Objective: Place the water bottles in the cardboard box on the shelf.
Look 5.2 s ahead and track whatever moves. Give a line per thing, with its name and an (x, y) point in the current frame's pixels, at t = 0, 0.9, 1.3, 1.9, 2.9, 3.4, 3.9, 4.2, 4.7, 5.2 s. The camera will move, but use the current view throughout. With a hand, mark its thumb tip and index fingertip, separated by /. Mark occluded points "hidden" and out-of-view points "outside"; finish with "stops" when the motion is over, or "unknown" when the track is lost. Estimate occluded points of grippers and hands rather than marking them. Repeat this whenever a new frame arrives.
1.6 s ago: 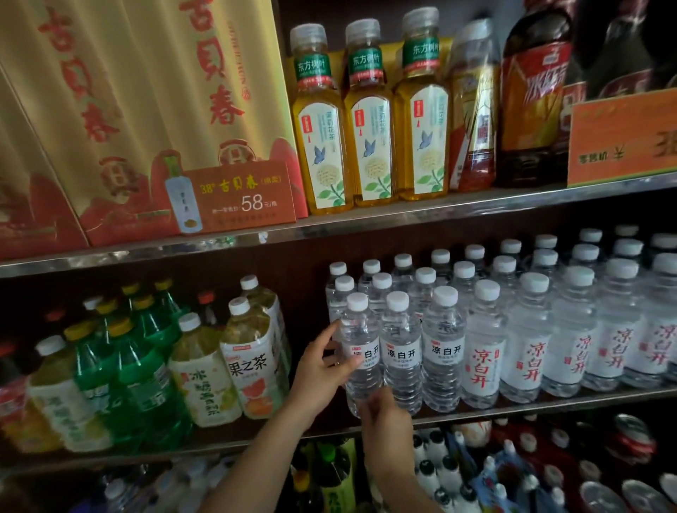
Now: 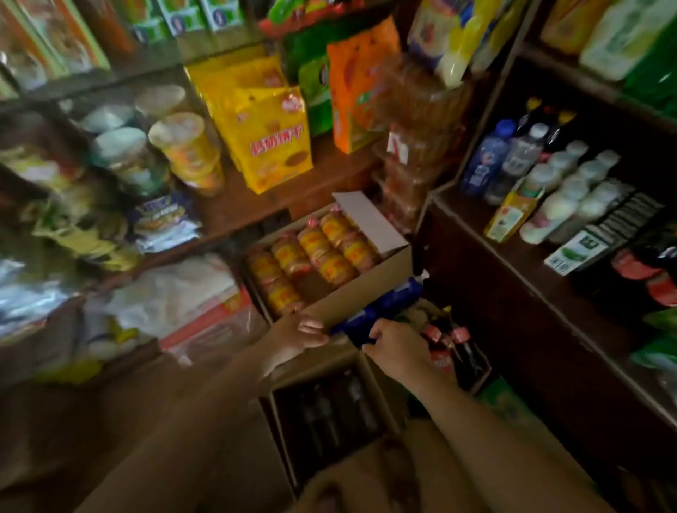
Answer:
clear water bottle with white label: (359, 400) (359, 400) (357, 400) (354, 400) (332, 333) (436, 209) outside outside outside outside
left hand: (326, 348)/(318, 339) (341, 397)/(337, 395) unknown
right hand: (362, 341)/(369, 340) (347, 412)/(357, 405) unknown

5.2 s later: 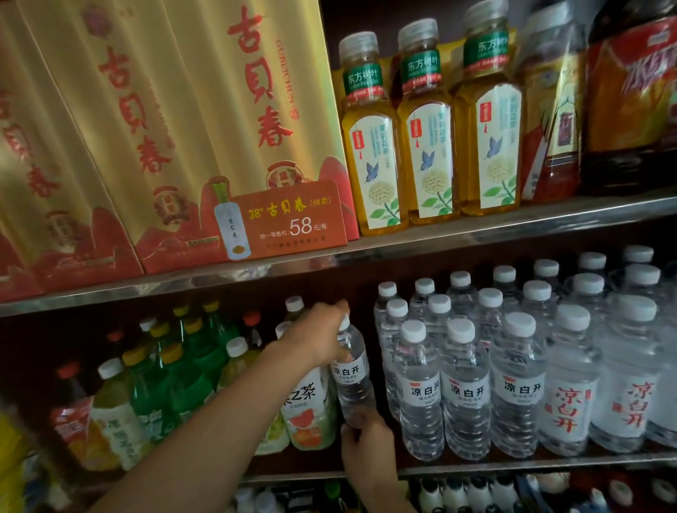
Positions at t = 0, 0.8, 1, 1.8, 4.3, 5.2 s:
clear water bottle with white label: (350, 368) (361, 347) (362, 344) (364, 321) stops
left hand: (351, 356)/(345, 318) (357, 324)/(355, 285) (356, 325)/(346, 272) outside outside outside
right hand: (347, 428)/(348, 408) (344, 406)/(358, 368) (345, 409)/(357, 377) outside outside unknown

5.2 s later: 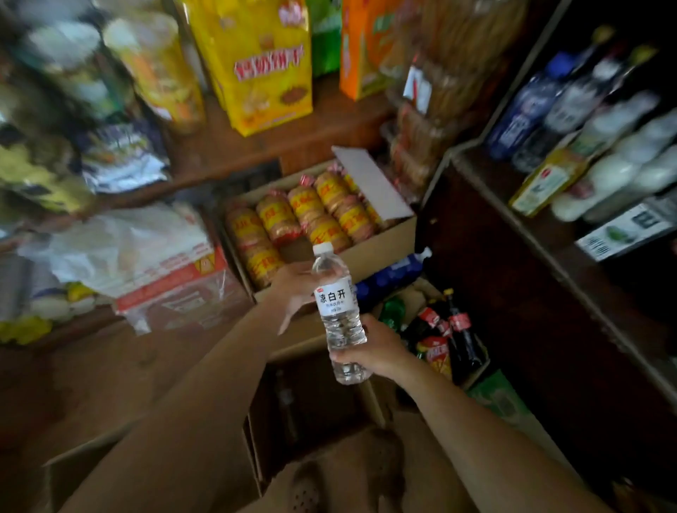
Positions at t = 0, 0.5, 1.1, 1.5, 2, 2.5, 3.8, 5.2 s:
clear water bottle with white label: (338, 313) (474, 148) outside outside outside outside outside outside
left hand: (341, 276)/(336, 273) outside unknown
right hand: (331, 358)/(342, 336) (485, 183)/(529, 150) outside outside outside outside (573, 110)/(565, 134) (299, 419)/(303, 418)

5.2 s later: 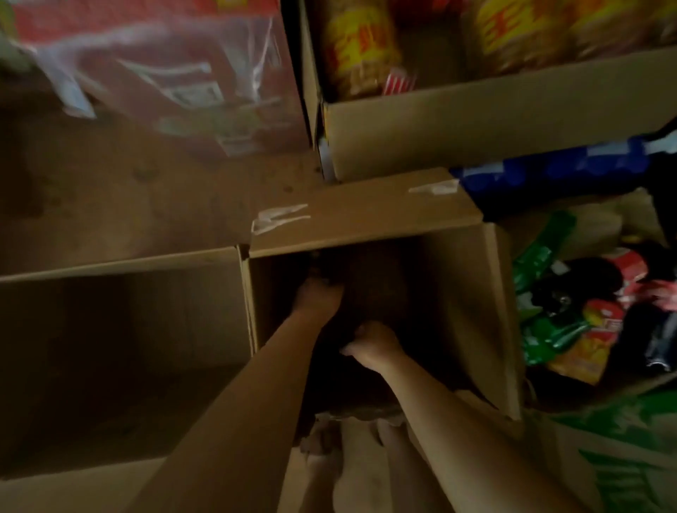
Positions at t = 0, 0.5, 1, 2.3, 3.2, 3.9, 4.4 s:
clear water bottle with white label: (315, 291) (328, 298) (338, 304) hidden hidden hidden hidden

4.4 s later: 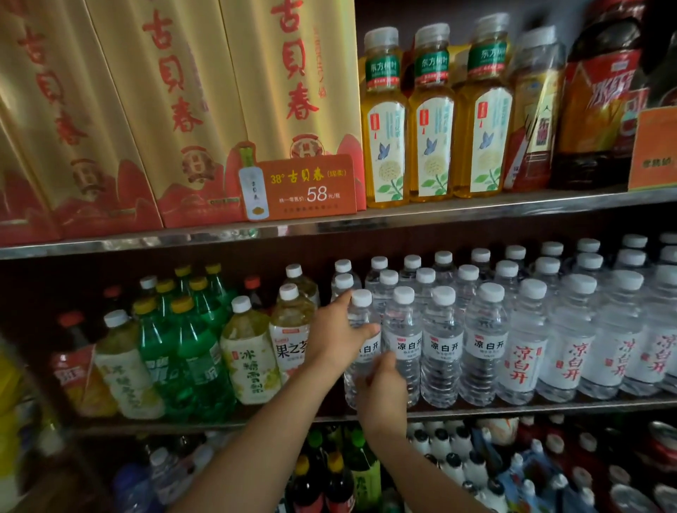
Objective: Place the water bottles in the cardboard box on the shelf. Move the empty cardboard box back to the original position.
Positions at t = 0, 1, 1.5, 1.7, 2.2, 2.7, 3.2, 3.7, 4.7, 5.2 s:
clear water bottle with white label: (363, 349) (356, 364) hidden hidden hidden hidden hidden hidden hidden hidden
left hand: (380, 322)/(358, 291) outside unknown
right hand: (367, 377)/(373, 365) (257, 508)/(282, 499) outside outside outside outside outside unknown

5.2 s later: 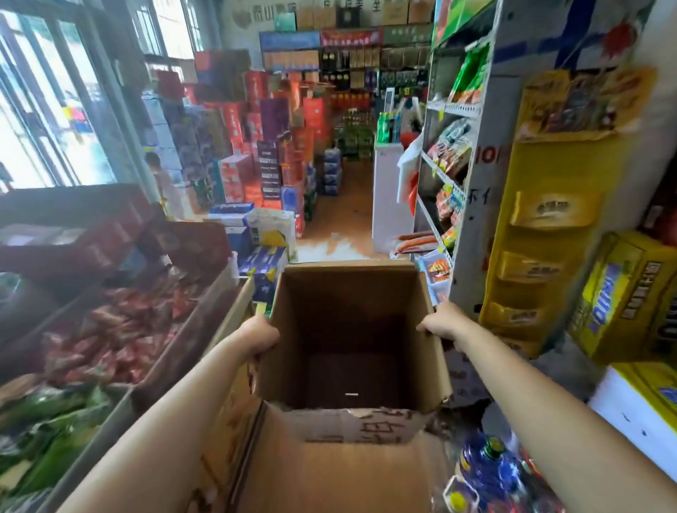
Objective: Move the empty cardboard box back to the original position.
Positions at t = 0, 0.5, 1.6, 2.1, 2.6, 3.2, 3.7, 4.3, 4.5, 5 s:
open cardboard box with red lettering: (352, 349) (346, 243) (331, 168) (331, 158) (331, 148) (338, 143) (338, 144) (331, 155) (328, 162) (324, 176)
left hand: (274, 339)/(275, 337) (301, 230)/(303, 232) (308, 160)/(306, 161) (313, 151)/(312, 153) (317, 142)/(317, 143) (325, 139)/(325, 139) (327, 144)/(325, 145) (324, 157)/(324, 159) (324, 164)/(323, 165) (321, 178)/(321, 178)
right hand: (412, 325)/(434, 310) (383, 223)/(393, 225) (348, 157)/(352, 156) (345, 148)/(348, 148) (344, 140)/(349, 141) (348, 138)/(350, 138) (345, 138)/(347, 138) (336, 151)/(336, 151) (333, 159)/(334, 158) (326, 173)/(326, 173)

